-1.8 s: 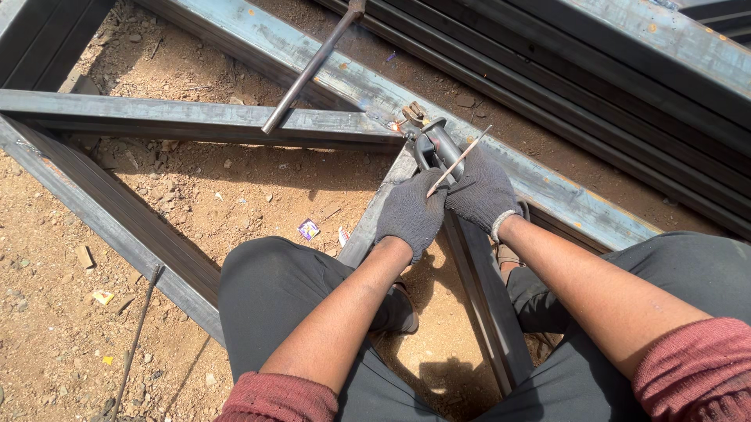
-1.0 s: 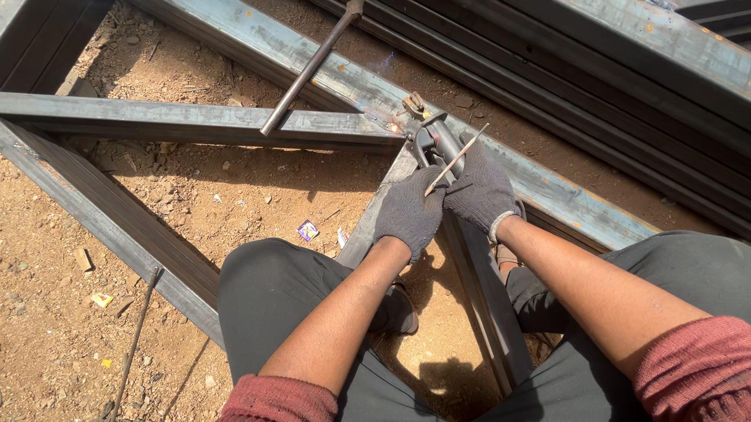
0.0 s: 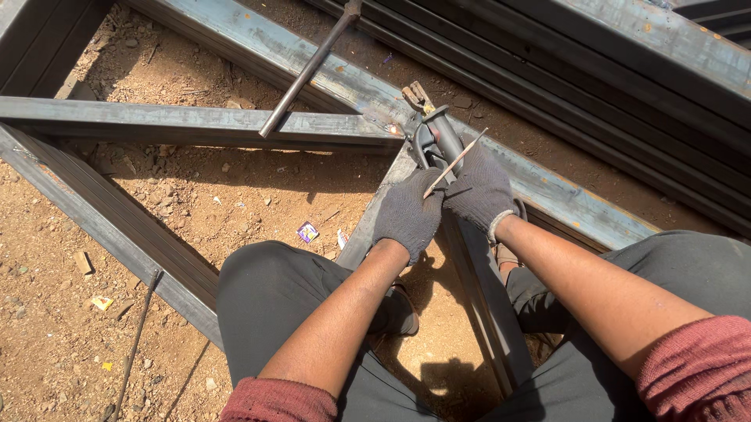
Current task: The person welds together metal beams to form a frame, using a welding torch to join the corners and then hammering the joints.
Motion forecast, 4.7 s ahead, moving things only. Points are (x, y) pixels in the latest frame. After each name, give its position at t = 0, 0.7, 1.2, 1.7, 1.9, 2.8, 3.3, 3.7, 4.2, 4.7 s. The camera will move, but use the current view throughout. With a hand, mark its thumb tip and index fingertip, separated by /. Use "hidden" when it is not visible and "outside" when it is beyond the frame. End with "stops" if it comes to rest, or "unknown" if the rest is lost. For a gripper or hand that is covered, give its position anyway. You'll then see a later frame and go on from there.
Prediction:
right hand: (430, 179)/(463, 150) (428, 191)/(465, 164) (433, 182)/(459, 172) (428, 192)/(467, 165) (429, 193)/(464, 166) (429, 196)/(467, 165) (429, 192)/(460, 149) (427, 192)/(468, 159) (428, 191)/(466, 143) (430, 191)/(468, 127)

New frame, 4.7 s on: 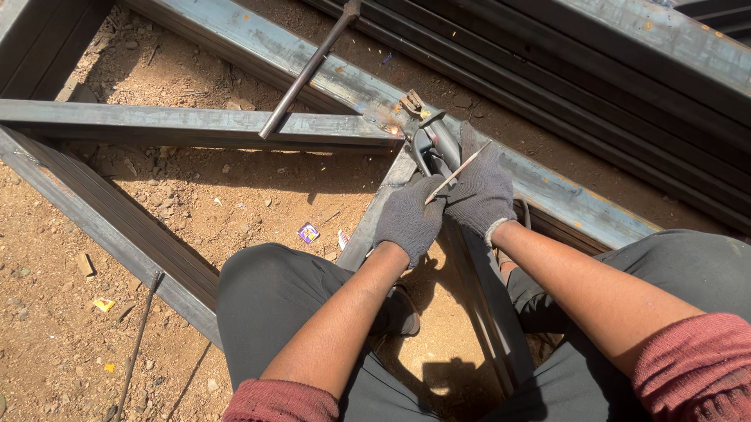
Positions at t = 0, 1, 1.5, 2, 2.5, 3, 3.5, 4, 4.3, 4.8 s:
right hand: (431, 192)/(469, 127) (428, 192)/(464, 147) (431, 198)/(464, 145) (429, 198)/(466, 172) (433, 196)/(470, 171) (432, 194)/(475, 167) (432, 197)/(477, 165) (429, 197)/(472, 158) (430, 193)/(464, 171) (430, 198)/(474, 169)

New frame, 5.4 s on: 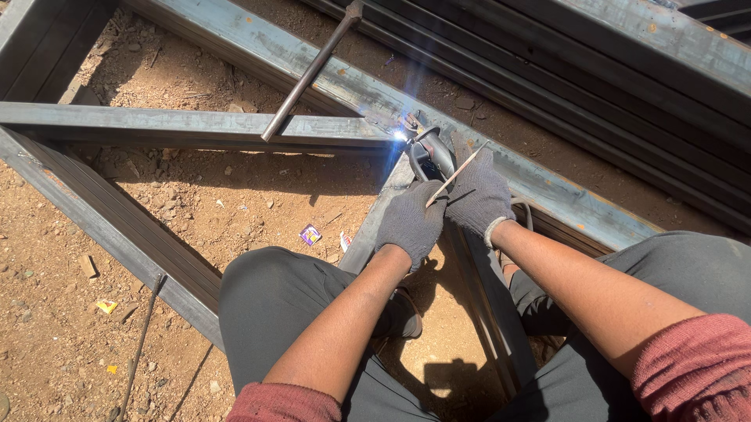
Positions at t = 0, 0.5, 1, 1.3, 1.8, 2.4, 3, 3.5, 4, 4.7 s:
welding electrode holder: (434, 149) (434, 148) (444, 141) (449, 128) (458, 147) (439, 151) stops
left hand: (441, 197)/(443, 190) (442, 194)/(442, 188) (443, 203)/(451, 175) (446, 199)/(459, 161) (451, 204)/(443, 161) (451, 199)/(443, 169) (449, 199)/(439, 177) (450, 195)/(439, 176) (450, 203)/(450, 191) (449, 203)/(449, 189)
right hand: (431, 199)/(471, 171) (430, 194)/(472, 166) (441, 189)/(473, 136) (461, 160)/(500, 114) (455, 184)/(478, 170) (455, 187)/(458, 166) (455, 187)/(457, 166) (452, 190)/(457, 172) (451, 186)/(456, 155) (445, 189)/(453, 157)

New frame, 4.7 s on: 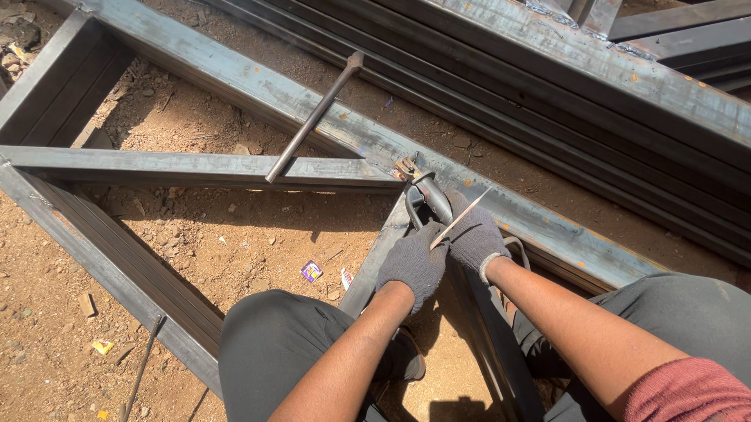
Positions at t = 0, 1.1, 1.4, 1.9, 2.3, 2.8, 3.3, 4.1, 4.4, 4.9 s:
welding electrode holder: (429, 195) (445, 182) (533, 180) (698, 251) (749, 284) outside outside (563, 217) (537, 209) (518, 218)
bunch of thin welding rods: (454, 223) (452, 219) (425, 192) (451, 228) (435, 248) (461, 234) (493, 201) (402, 179) (411, 183) (341, 123)
left hand: (443, 244)/(443, 230) (448, 233)/(447, 213) (438, 208)/(431, 198) (483, 209)/(471, 179) (451, 224)/(450, 226) (473, 236)/(476, 223) (492, 215)/(483, 207) (392, 189)/(389, 173) (403, 191)/(398, 184) (336, 147)/(331, 137)
right hand: (440, 228)/(447, 198) (446, 217)/(464, 196) (510, 204)/(537, 177) (587, 227)/(605, 203) (604, 233)/(618, 207) (628, 231)/(636, 206) (707, 198)/(699, 192) (494, 221)/(554, 205) (487, 231)/(561, 216) (343, 159)/(343, 153)

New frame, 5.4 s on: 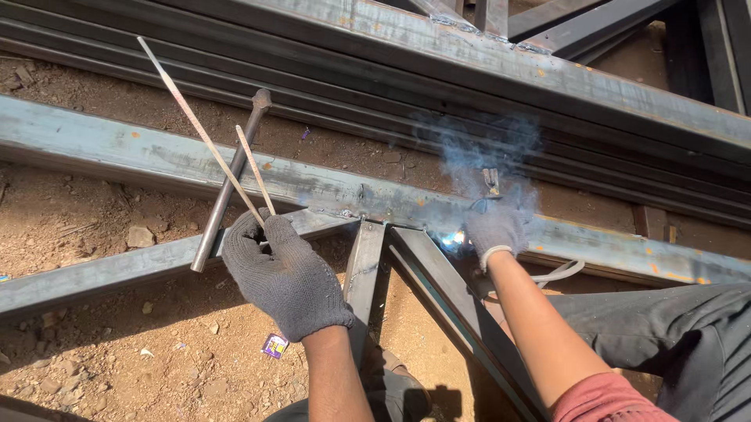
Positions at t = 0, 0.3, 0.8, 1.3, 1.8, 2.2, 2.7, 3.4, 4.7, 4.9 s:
welding electrode holder: (489, 205) (510, 221) (542, 241) (543, 238) (543, 238) (543, 238) (543, 238) (510, 233) hidden hidden
bunch of thin welding rods: (246, 202) (288, 205) (366, 199) (331, 204) (306, 202) (276, 214) (267, 221) (288, 213) (298, 240) (313, 236)
metal-handled hammer: (231, 178) (231, 178) (231, 178) (231, 178) (265, 172) (318, 184) hidden hidden (360, 173) (356, 172)
left hand: (271, 217)/(264, 216) (306, 210)/(303, 212) (373, 210)/(367, 206) (349, 212)/(337, 199) (320, 210)/(314, 203) (299, 211)/(291, 209) (287, 214)/(270, 215) (305, 209)/(293, 208) (334, 229)/(322, 226) (334, 233)/(320, 230)
right hand: (462, 213)/(517, 194) (495, 230)/(511, 228) (523, 250)/(538, 239) (363, 211)/(367, 190) (237, 197)/(256, 188) (317, 182)/(320, 166) (575, 275)/(591, 268) (519, 251)/(535, 246) (392, 176)/(391, 170) (395, 183)/(393, 183)

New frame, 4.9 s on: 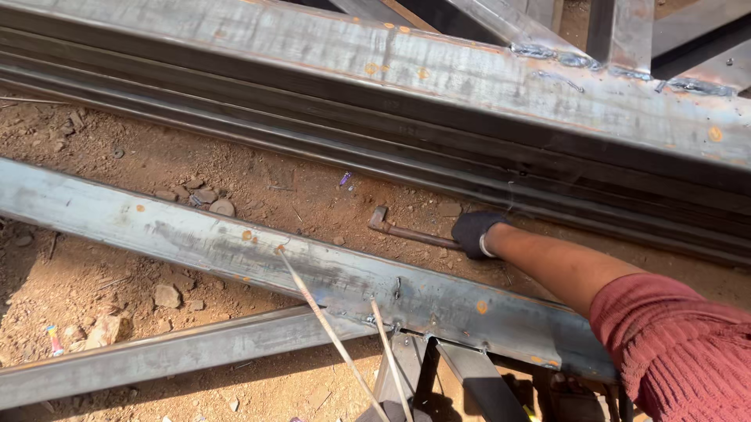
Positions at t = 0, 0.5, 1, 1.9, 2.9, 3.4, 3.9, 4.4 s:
bunch of thin welding rods: (358, 369) (350, 400) outside (390, 379) (394, 387) (402, 373) (404, 382) (402, 374)
metal-handled hammer: (425, 238) (416, 248) outside outside outside outside outside outside
left hand: (385, 371)/(369, 358) outside/(357, 398) outside (380, 420)/(366, 393) outside/(374, 406) (389, 414)/(380, 394) (391, 414)/(388, 397) (386, 407)/(385, 393)
right hand: (474, 253)/(471, 249) (441, 241)/(435, 231) outside outside outside outside outside outside

